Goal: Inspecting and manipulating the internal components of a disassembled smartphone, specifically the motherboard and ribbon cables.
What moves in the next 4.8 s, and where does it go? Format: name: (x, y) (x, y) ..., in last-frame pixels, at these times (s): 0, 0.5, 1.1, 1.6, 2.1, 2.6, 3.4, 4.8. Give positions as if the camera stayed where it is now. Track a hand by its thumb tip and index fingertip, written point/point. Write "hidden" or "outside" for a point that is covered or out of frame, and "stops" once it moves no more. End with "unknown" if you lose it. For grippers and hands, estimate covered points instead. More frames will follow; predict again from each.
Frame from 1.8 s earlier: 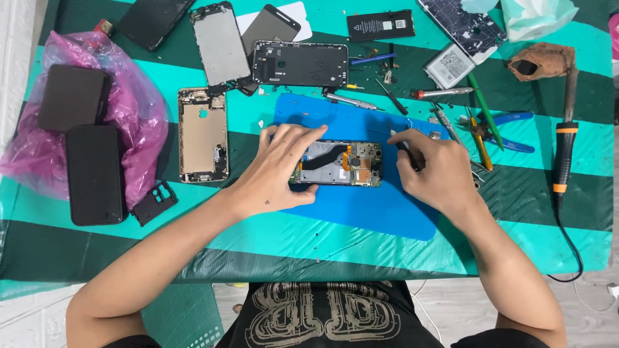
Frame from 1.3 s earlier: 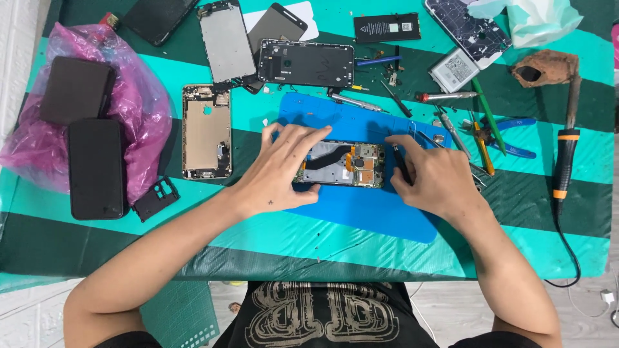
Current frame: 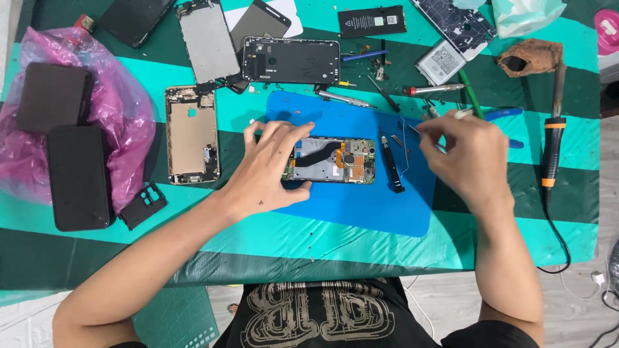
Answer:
opened smartphone with exposed motherboard: (330, 160) (329, 160) (330, 159) (330, 160) (327, 157) (329, 161) (315, 176) (319, 138)
thin white antenna cable: (405, 145) (403, 145) (423, 130) (411, 142) (342, 202) (340, 203) (343, 192) (359, 186)
left hand: (310, 185)/(312, 127) (303, 183)/(312, 127) (304, 183)/(315, 129) (305, 182)/(315, 129) (335, 198)/(339, 186) (322, 178)/(326, 178) (284, 217)/(297, 159) (327, 197)/(310, 139)
right hand: (429, 133)/(421, 131) (407, 129)/(407, 128) (423, 124)/(422, 122) (412, 147)/(405, 135) (352, 204)/(344, 170) (354, 200)/(344, 181) (358, 184)/(353, 180) (361, 187)/(369, 175)

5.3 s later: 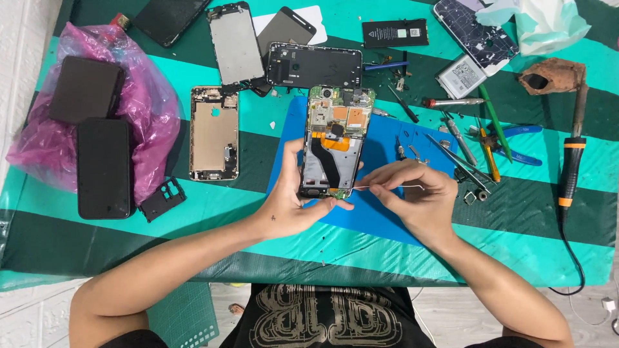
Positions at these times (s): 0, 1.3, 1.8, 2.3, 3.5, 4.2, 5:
opened smartphone with exposed motherboard: (336, 143) (339, 143) (346, 148) stops
right hand: (363, 190)/(378, 191) (371, 195)/(412, 119) (369, 191)/(415, 121) (367, 192)/(409, 125) (369, 196)/(414, 133) (367, 199)/(410, 136) (367, 198)/(407, 136)

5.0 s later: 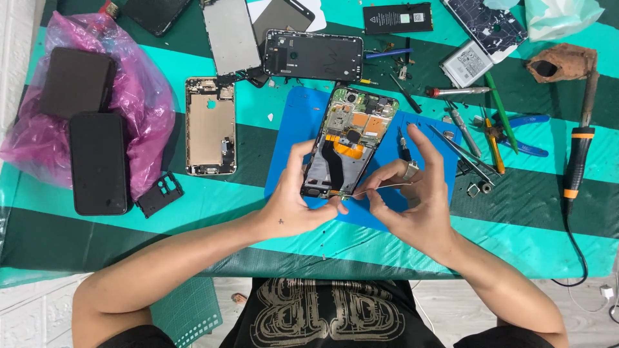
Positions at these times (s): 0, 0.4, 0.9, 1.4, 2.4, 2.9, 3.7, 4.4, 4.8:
left hand: (346, 199)/(329, 144) (346, 201)/(328, 144) (345, 201)/(329, 145) (342, 201)/(326, 145) (342, 198)/(328, 145) (332, 193)/(322, 148) (343, 190)/(334, 151) (340, 185)/(326, 154) (348, 192)/(328, 145)

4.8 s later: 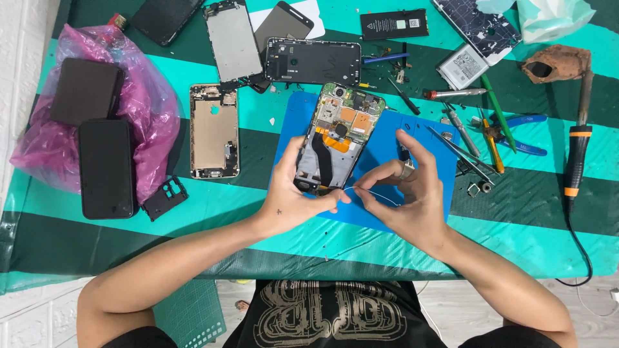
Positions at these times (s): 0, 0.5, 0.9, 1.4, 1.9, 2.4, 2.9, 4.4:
opened smartphone with exposed motherboard: (339, 140) (346, 144) (348, 145) (350, 146) (352, 148) (350, 150) (350, 148) (335, 139)
thin white antenna cable: (371, 191) (366, 186) (365, 182) (368, 173) (373, 165) (373, 165) (375, 168) (368, 179)
left hand: (347, 192)/(328, 147) (350, 199)/(336, 148) (350, 196)/(339, 150) (349, 197)/(341, 153) (350, 198)/(343, 159) (349, 197)/(336, 162) (347, 197)/(342, 157) (335, 191)/(331, 144)
right hand: (359, 193)/(400, 132) (360, 189)/(398, 139) (360, 186)/(399, 139) (368, 176)/(408, 131) (378, 167)/(423, 122) (376, 171)/(424, 123) (381, 171)/(428, 121) (363, 188)/(376, 144)

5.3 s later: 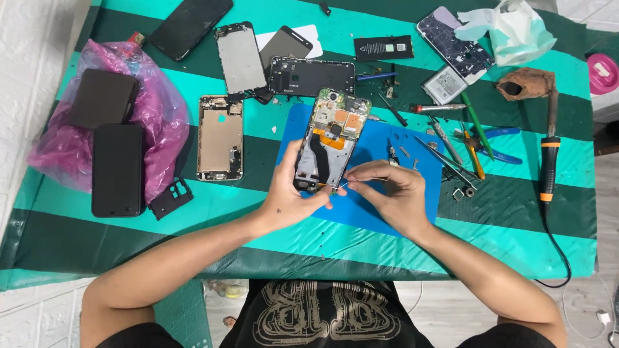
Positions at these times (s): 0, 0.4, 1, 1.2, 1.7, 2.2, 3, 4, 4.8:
thin white antenna cable: (360, 179) (361, 181) (359, 181) (360, 180) (360, 187) stops
right hand: (347, 185)/(352, 177) (347, 186)/(352, 179) (348, 186)/(352, 176) (348, 184)/(353, 174) (344, 188)/(350, 186) (339, 189)/(344, 185) (343, 188)/(347, 180) (345, 192)/(353, 166) (346, 191)/(355, 163)

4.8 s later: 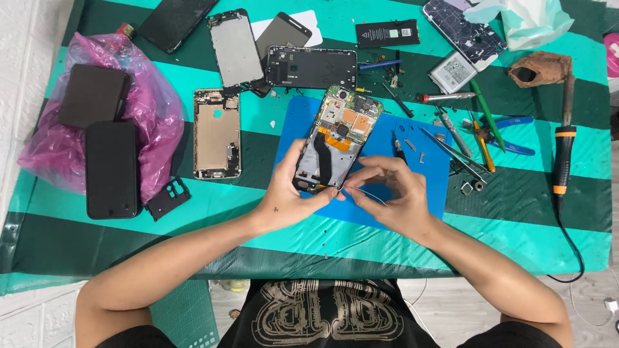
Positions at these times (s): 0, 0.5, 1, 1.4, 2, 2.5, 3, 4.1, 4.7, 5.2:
opened smartphone with exposed motherboard: (337, 140) (339, 142) (339, 142) (340, 144) (346, 148) (347, 154) (349, 161) (350, 167) (346, 175) (341, 177)
thin white antenna cable: (363, 190) (362, 190) (360, 189) (361, 182) (364, 166) (370, 160) (369, 161) (372, 168) hidden hidden
left hand: (338, 191)/(335, 152) (338, 191)/(334, 151) (336, 192)/(332, 151) (335, 193)/(331, 152) (340, 194)/(334, 155) (340, 192)/(334, 165) (341, 194)/(338, 171) (337, 192)/(335, 173) (356, 188)/(350, 137) (357, 182)/(352, 149)
right hand: (348, 189)/(358, 161) (349, 188)/(361, 157) (348, 187)/(357, 158) (351, 184)/(368, 149) (370, 164)/(403, 124) (371, 163)/(393, 143) (371, 164)/(397, 143) (373, 168)/(408, 141) (368, 178)/(404, 153) (368, 182)/(399, 152)

